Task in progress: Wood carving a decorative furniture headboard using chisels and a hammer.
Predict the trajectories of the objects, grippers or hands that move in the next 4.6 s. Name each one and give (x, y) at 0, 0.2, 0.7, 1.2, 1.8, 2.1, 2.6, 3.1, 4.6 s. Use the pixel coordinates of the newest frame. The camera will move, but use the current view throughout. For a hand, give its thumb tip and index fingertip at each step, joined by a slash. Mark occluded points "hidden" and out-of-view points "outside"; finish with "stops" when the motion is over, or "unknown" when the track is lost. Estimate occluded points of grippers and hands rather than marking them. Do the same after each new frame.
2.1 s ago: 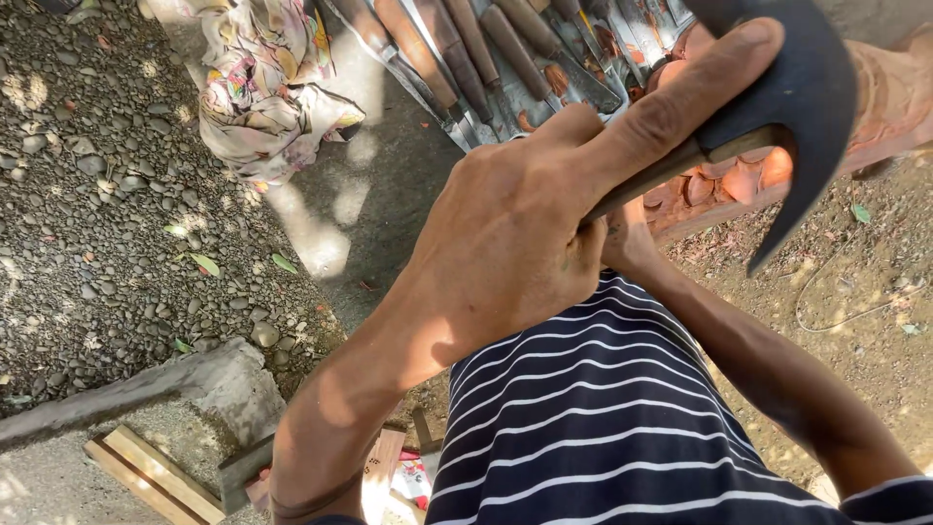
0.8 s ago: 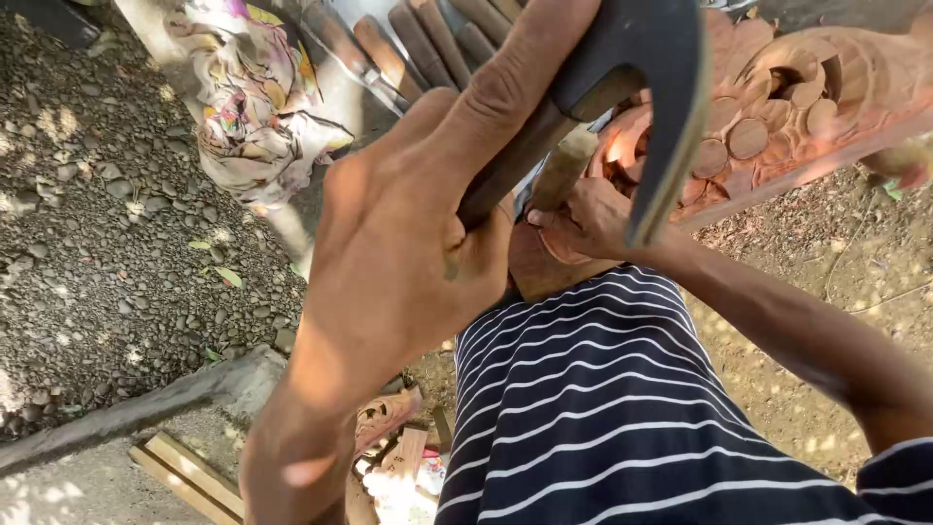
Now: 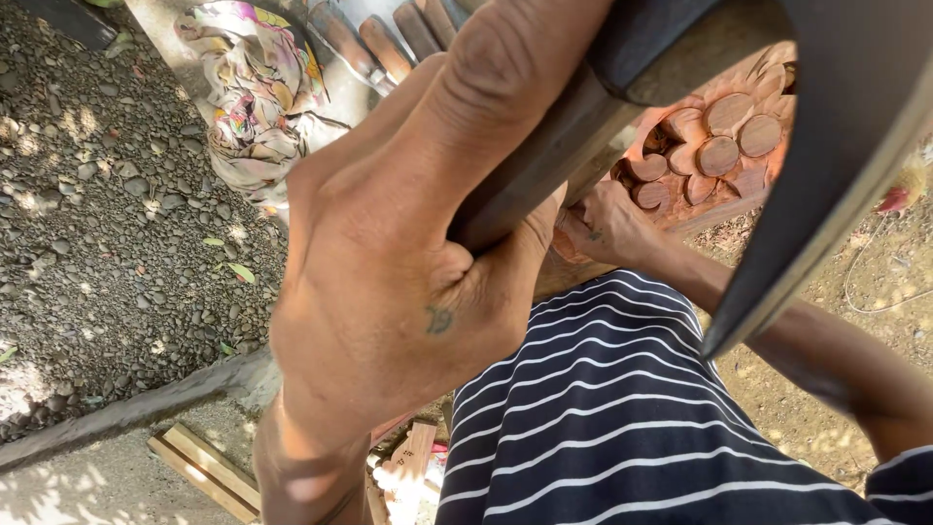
claw hammer: (612, 102) (613, 129) (505, 198) (378, 515) outside outside (467, 495) (488, 516) (436, 471)
flat chisel with wooden handle: (586, 178) (565, 210) (507, 300) (439, 405) (459, 380) (460, 380) (468, 380) (467, 372) (576, 357)
left hand: (537, 220)/(583, 108) (543, 225)/(593, 128) (498, 253)/(516, 159) (409, 495)/(396, 495) (434, 499)/(419, 513) (440, 491)/(427, 506) (475, 483)/(476, 502) (480, 510)/outside (473, 444)/(463, 450)
right hand: (552, 220)/(545, 199) (559, 237)/(559, 213) (513, 224)/(502, 169) (458, 451)/(431, 420) (473, 420)/(463, 373) (474, 421)/(461, 374) (488, 418)/(464, 377) (489, 406)/(461, 371) (576, 393)/(548, 337)

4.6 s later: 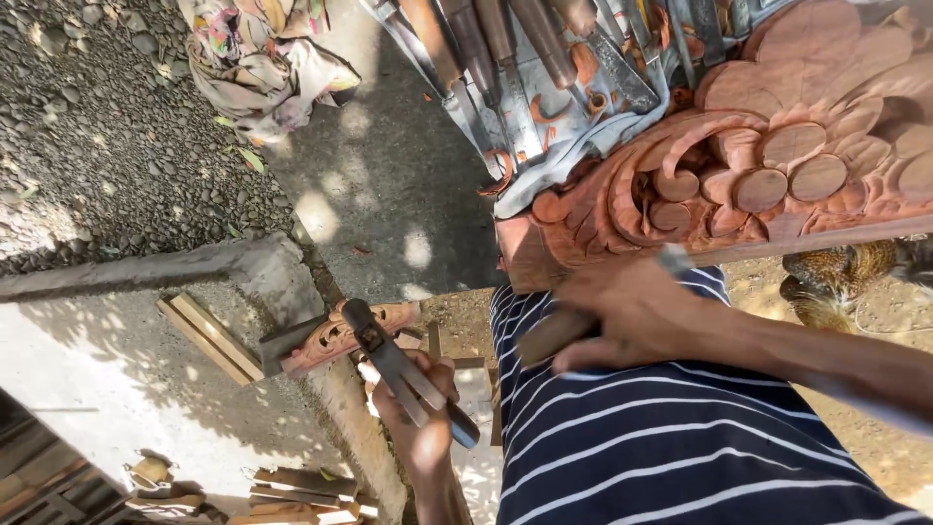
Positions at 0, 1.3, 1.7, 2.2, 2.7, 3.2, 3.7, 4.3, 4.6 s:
claw hammer: (401, 376) (448, 406) (397, 476) (386, 465) (471, 397) (459, 411) (541, 422) (537, 427) (536, 433)
flat chisel with wooden handle: (576, 321) (505, 316) (507, 308) (512, 315) (549, 342) (541, 328) (546, 334) (591, 339) (566, 321)
left hand: (443, 363)/(433, 365) (465, 413)/(448, 409) (465, 400)/(457, 414) (449, 400)/(435, 404) (505, 399)/(490, 399) (500, 398)/(491, 407) (559, 397)/(542, 413) (566, 404)/(551, 419) (558, 401)/(554, 423)
right hand: (559, 360)/(556, 287) (488, 287)/(515, 304) (490, 291)/(515, 301) (493, 295)/(507, 303) (535, 335)/(544, 328) (519, 326)/(549, 312) (518, 314)/(549, 301) (576, 346)/(599, 331) (549, 322)/(571, 306)

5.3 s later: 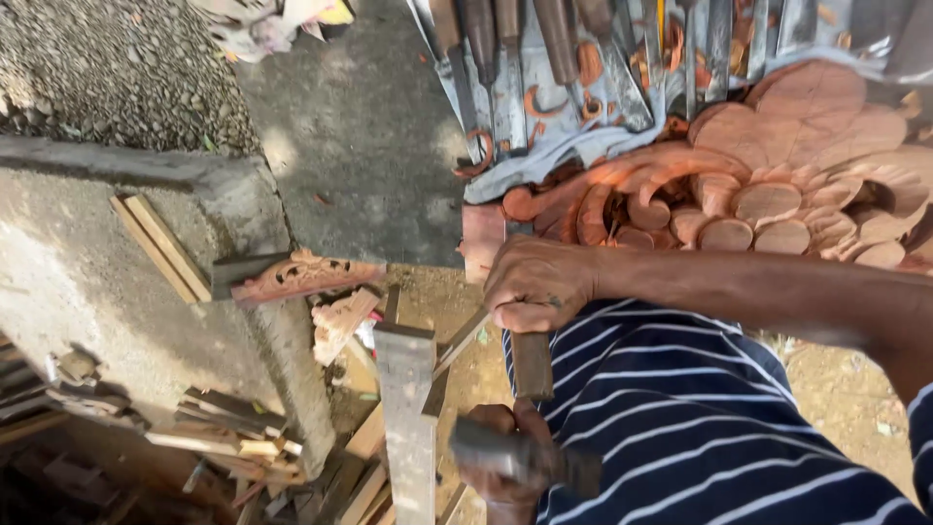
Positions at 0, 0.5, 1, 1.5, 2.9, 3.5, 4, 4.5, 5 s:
claw hammer: (518, 456) (530, 419) (434, 364) (345, 315) (410, 261) (355, 272) (405, 273) (395, 252) (339, 281)
flat chisel with wooden handle: (528, 328) (550, 308) (558, 117) (592, 154) (497, 283) hidden hidden hidden hidden
left hand: (536, 404)/(519, 415) (555, 406)/(519, 386) (474, 373)/(464, 368) (374, 336)/(356, 328) (396, 301)/(384, 240) (340, 302)/(331, 247) (375, 280)/(381, 240) (366, 274)/(379, 232) (326, 307)/(309, 253)
right hand: (502, 319)/(531, 305) (533, 308)/(552, 282) (517, 191)/(526, 161) (520, 195)/(551, 179) (475, 284)/(495, 246) (553, 210)/(565, 196) (569, 217)/(570, 193) (531, 233)/(530, 215) (547, 209)/(583, 173)

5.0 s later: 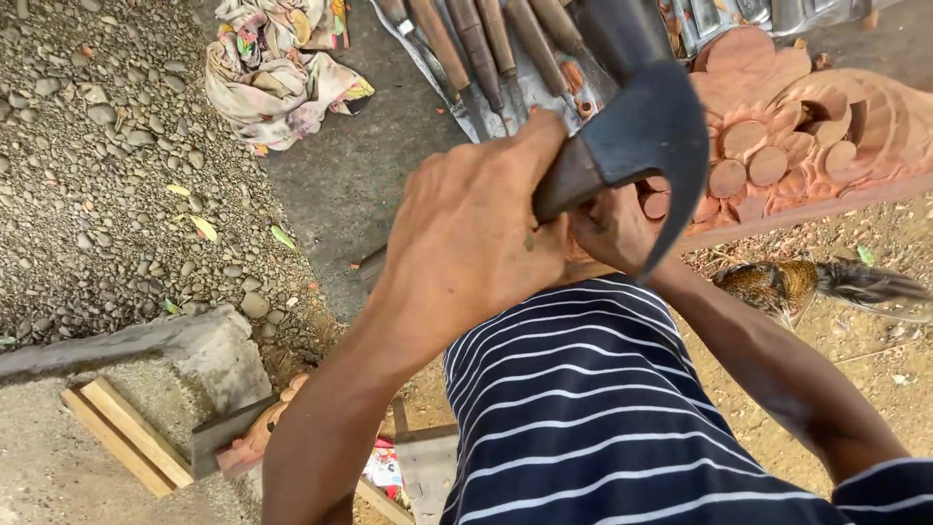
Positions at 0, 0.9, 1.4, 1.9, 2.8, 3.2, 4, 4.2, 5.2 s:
claw hammer: (571, 175) (410, 262) (403, 264) (405, 270) (421, 252) (423, 248) (596, 119) (716, 105) (588, 81)
flat chisel with wooden handle: hidden (826, 44) outside outside hidden hidden hidden hidden hidden
chisel with mushroomed wooden handle: hidden outside outside outside (690, 114) (682, 143) hidden hidden (788, 87)
left hand: (550, 218)/(540, 164) (434, 268)/(404, 282) (427, 272)/(405, 268) (427, 273)/(407, 279) (441, 254)/(415, 267) (443, 254)/(425, 261) (599, 141)/(580, 86) (708, 130)/(726, 49) (562, 117)/(555, 43)
right hand: (566, 204)/(582, 168) (769, 114)/(781, 108) outside outside (591, 163)/(595, 156) (599, 164)/(605, 153) (608, 159)/(631, 128) (615, 153)/(658, 127) (608, 150)/(613, 125)

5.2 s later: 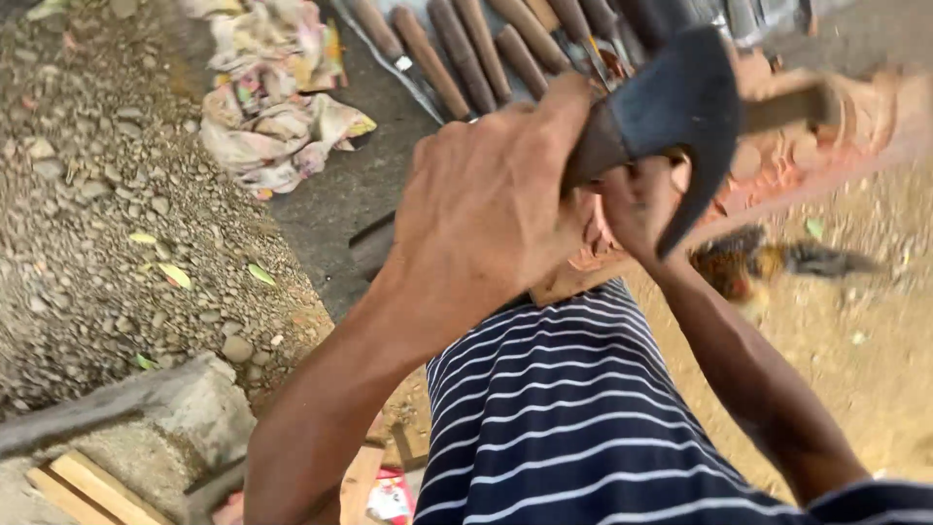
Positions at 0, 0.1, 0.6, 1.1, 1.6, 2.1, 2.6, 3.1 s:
claw hammer: (598, 146) (595, 142) (660, 138) (653, 167) (611, 162) (383, 322) (394, 321) (397, 337)
chisel with mushroomed wooden handle: (758, 117) (787, 83) hidden hidden hidden (644, 42) (527, 221) (612, 233)
left hand: (574, 177)/(565, 114) (563, 171)/(562, 105) (597, 177)/(615, 101) (609, 172)/(602, 156) (586, 180)/(581, 144) (408, 321)/(397, 327) (419, 324)/(402, 328) (425, 335)/(408, 347)
right hand: (595, 179)/(597, 155) (599, 171)/(593, 156) (602, 200)/(599, 182) (594, 214)/(592, 190) (552, 214)/(544, 177) (634, 100)/(620, 99) (548, 242)/(538, 213) (608, 266)/(564, 262)

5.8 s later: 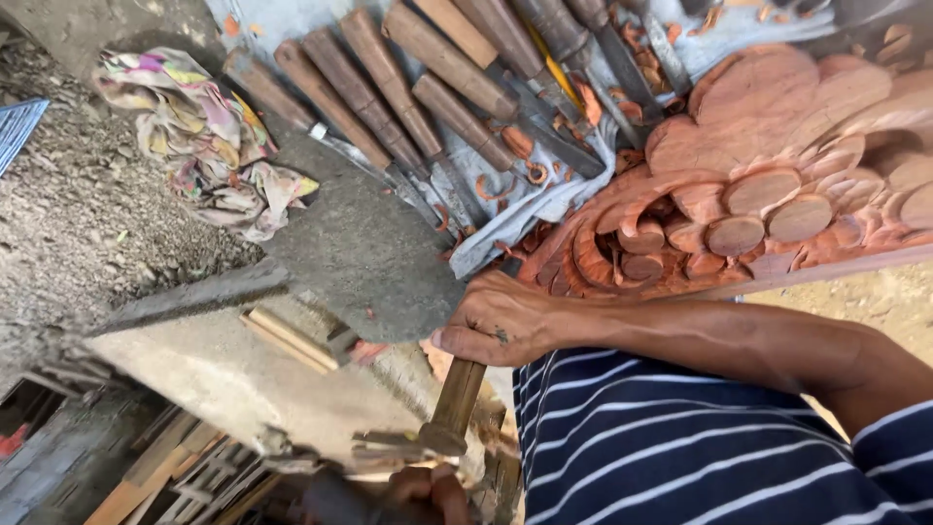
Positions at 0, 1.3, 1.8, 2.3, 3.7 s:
claw hammer: (364, 505) hidden (349, 499) (394, 453) (409, 342)
chisel with mushroomed wooden handle: (466, 372) (460, 369) (462, 375) (637, 231) (692, 476)
right hand: (439, 337)/(496, 338) (449, 334)/(487, 351) (447, 331)/(473, 346) (662, 193)/(590, 235) (620, 424)/(641, 433)

